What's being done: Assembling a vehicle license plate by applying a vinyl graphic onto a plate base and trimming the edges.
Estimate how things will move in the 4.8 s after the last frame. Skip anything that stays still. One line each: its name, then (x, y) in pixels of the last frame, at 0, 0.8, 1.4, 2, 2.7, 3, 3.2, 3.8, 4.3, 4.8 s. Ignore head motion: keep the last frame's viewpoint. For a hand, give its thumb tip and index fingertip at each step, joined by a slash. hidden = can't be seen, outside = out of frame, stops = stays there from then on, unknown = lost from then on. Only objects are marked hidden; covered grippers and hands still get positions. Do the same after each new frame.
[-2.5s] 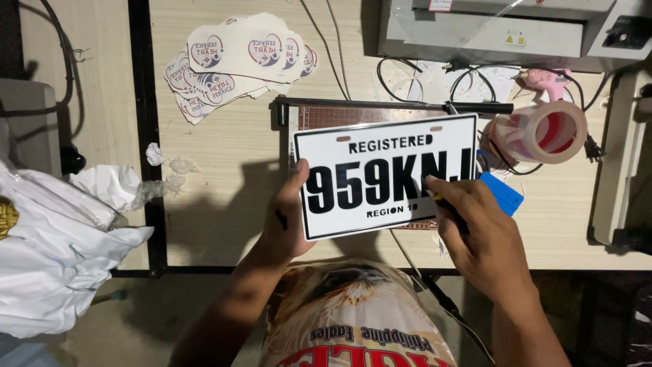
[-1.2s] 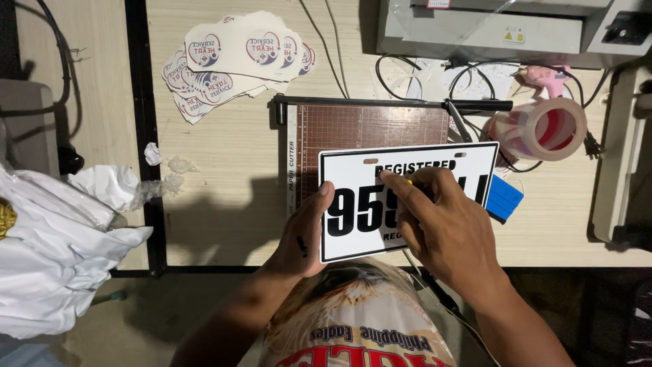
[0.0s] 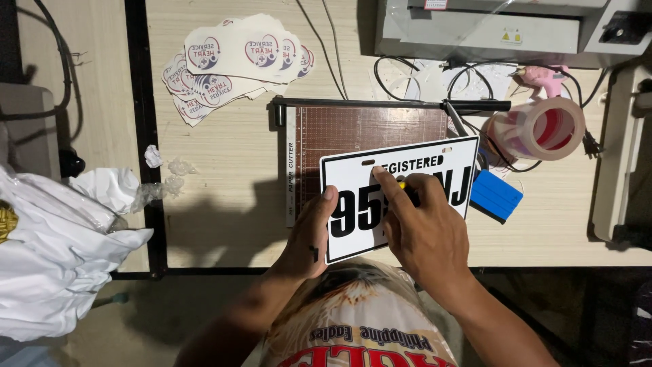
white license plate with black lettering: (399, 198) (403, 200) (403, 199) (398, 196) (399, 196) (400, 197) (403, 200) (395, 184) (398, 189) (385, 197)
yellow and black utility knife: (411, 194) (404, 205) (404, 204) (407, 195) (407, 194) (403, 203) (421, 202) (376, 242) (393, 255) (454, 201)
left hand: (327, 191)/(358, 194) (321, 194)/(345, 188) (325, 192)/(356, 195) (333, 191)/(346, 216) (332, 191)/(345, 212) (330, 192)/(358, 204) (327, 191)/(361, 188) (328, 174)/(356, 172) (324, 173)/(356, 168) (298, 202)/(322, 189)
right hand: (388, 217)/(379, 169) (400, 211)/(390, 171) (400, 211)/(389, 171) (390, 213)/(379, 169) (392, 213)/(381, 169) (400, 207)/(385, 168) (409, 200)/(391, 170) (363, 267)/(333, 232) (386, 263)/(357, 232) (446, 207)/(440, 168)

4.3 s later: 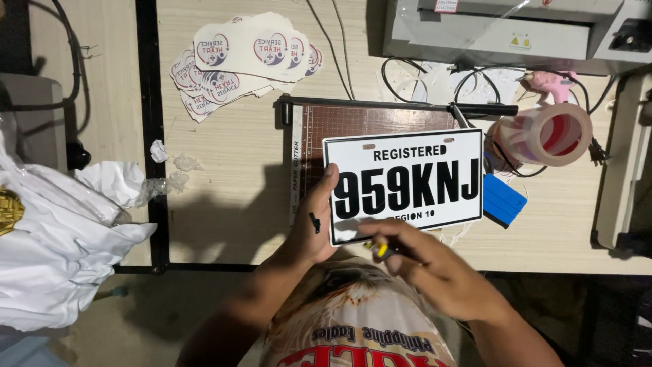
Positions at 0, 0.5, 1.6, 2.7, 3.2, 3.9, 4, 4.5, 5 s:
white license plate with black lettering: (402, 188) (389, 196) (390, 200) (378, 181) (380, 180) (381, 171) stops
yellow and black utility knife: (397, 254) (459, 201) (449, 205) hidden hidden (437, 171) stops
left hand: (329, 170)/(361, 166) (302, 199)/(326, 187) (325, 221)/(322, 189) (303, 175)/(339, 167) (304, 174)/(340, 165) (303, 163)/(340, 155) (303, 161)/(340, 153) (299, 169)/(339, 158) (303, 164)/(341, 155)
right hand: (390, 261)/(361, 230) (450, 207)/(446, 167) (439, 208)/(431, 169) (418, 189)/(410, 146) (418, 188)/(413, 145) (428, 172)/(424, 143) stops

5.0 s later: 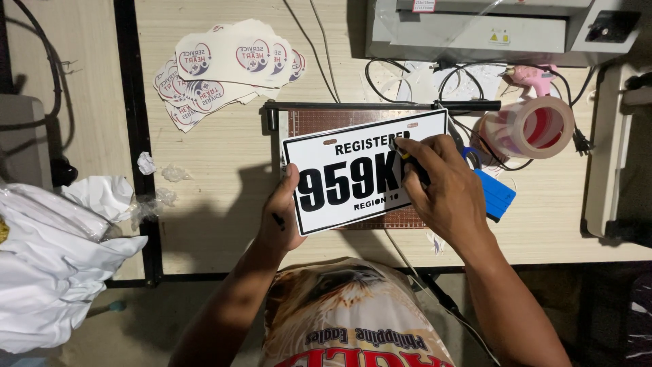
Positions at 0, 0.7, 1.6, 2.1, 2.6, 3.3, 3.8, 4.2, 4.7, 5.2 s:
yellow and black utility knife: (418, 169) hidden hidden (348, 242) (412, 192) (425, 177) stops
left hand: (290, 169)/(327, 157) (292, 180)/(325, 162) (302, 161)/(330, 150) (310, 161)/(337, 154) (290, 159)/(325, 155) (277, 168)/(315, 161) (275, 171)/(316, 169) (279, 169)/(318, 159) (278, 173)/(317, 163) (286, 161)/(320, 151)
right hand: (412, 171)/(402, 143) (398, 180)/(394, 138) (382, 209)/(360, 177) (350, 246)/(320, 210) (398, 195)/(386, 170) (415, 179)/(408, 147) (419, 176)/(409, 146) (415, 177)/(401, 139) (413, 176)/(404, 137) (416, 172)/(400, 144)

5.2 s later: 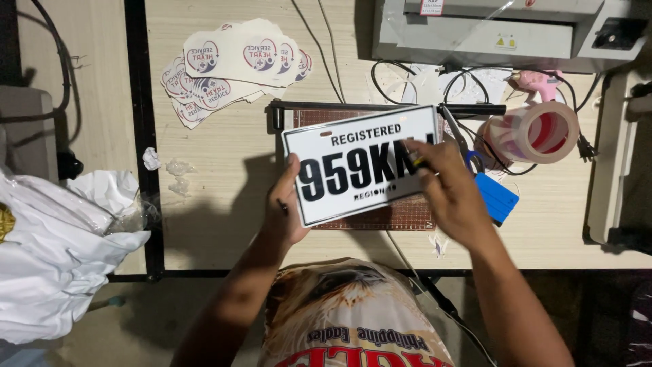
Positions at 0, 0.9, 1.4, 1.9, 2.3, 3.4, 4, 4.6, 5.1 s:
white license plate with black lettering: (363, 166) (380, 162) (363, 155) (363, 159) (363, 155) (374, 138) (376, 140) (374, 141) (371, 140)
yellow and black utility knife: (428, 174) (375, 237) (448, 177) (450, 178) (453, 188) hidden hidden hidden (388, 195)
left hand: (292, 157)/(326, 148) (315, 153)/(346, 148) (281, 147)/(314, 138) (281, 147)/(317, 138) (279, 145)/(318, 136) (321, 161)/(361, 157) (322, 163)/(370, 169) (323, 169)/(375, 179) (322, 169)/(364, 170)
right hand: (422, 172)/(407, 143) (366, 239)/(336, 202) (433, 176)/(429, 151) (443, 171)/(431, 153) (448, 166)/(432, 150) (386, 211)/(367, 177) (379, 211)/(363, 176) (377, 210)/(360, 173) (368, 214)/(357, 176)

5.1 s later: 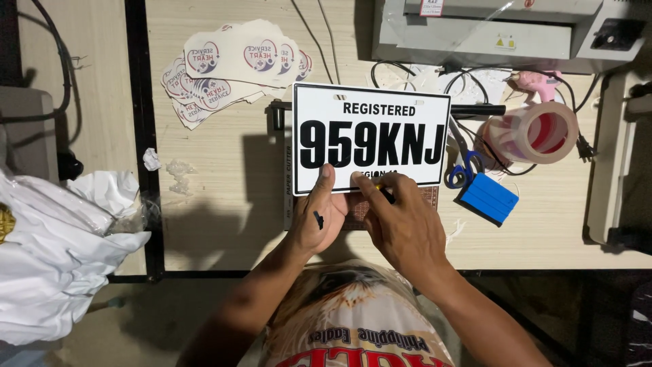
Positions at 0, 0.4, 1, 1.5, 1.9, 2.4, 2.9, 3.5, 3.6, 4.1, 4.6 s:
white license plate with black lettering: (371, 141) (373, 142) (369, 135) (363, 135) (360, 138) (365, 138) (363, 140) (361, 140) (361, 140) (365, 135) (356, 134)
yellow and black utility knife: (388, 196) (396, 199) (392, 223) (389, 244) (400, 208) (400, 208) (401, 202) (402, 195) (402, 194) (365, 225) (407, 204)
left hand: (322, 169)/(365, 170) (321, 165)/(361, 163) (320, 161)/(368, 178) (308, 161)/(345, 154) (308, 158)/(345, 146) (310, 160)/(348, 153) (312, 163)/(351, 156) (311, 164)/(347, 157) (312, 164)/(349, 158) (316, 166)/(355, 172) (305, 156)/(341, 142)
right hand: (369, 214)/(357, 176) (387, 201)/(368, 171) (360, 251)/(328, 210) (382, 223)/(348, 206) (393, 211)/(377, 178) (394, 211)/(376, 178) (390, 209)/(372, 171) (389, 206)/(372, 172) (397, 197)/(378, 170) (357, 245)/(328, 213) (400, 211)/(388, 183)

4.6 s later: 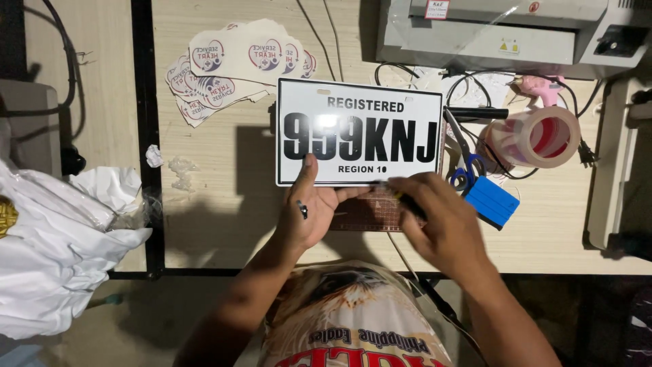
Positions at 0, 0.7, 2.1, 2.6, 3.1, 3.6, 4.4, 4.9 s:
white license plate with black lettering: (360, 135) (360, 134) (360, 138) (372, 134) (358, 140) (345, 141) (350, 141) (351, 140)
yellow and black utility knife: (411, 205) (413, 203) (428, 197) (368, 234) (462, 193) (440, 204) (412, 210) (412, 208)
left hand: (308, 156)/(345, 142) (304, 155)/(346, 146) (305, 159)/(344, 149) (320, 160)/(365, 158) (301, 152)/(338, 137) (323, 169)/(354, 163) (330, 169)/(361, 165) (332, 170)/(362, 168)
right hand: (403, 213)/(392, 184) (409, 206)/(394, 174) (415, 196)/(400, 168) (361, 255)/(334, 221) (442, 195)/(438, 173) (427, 205)/(424, 175) (393, 226)/(380, 193) (392, 224)/(381, 191)

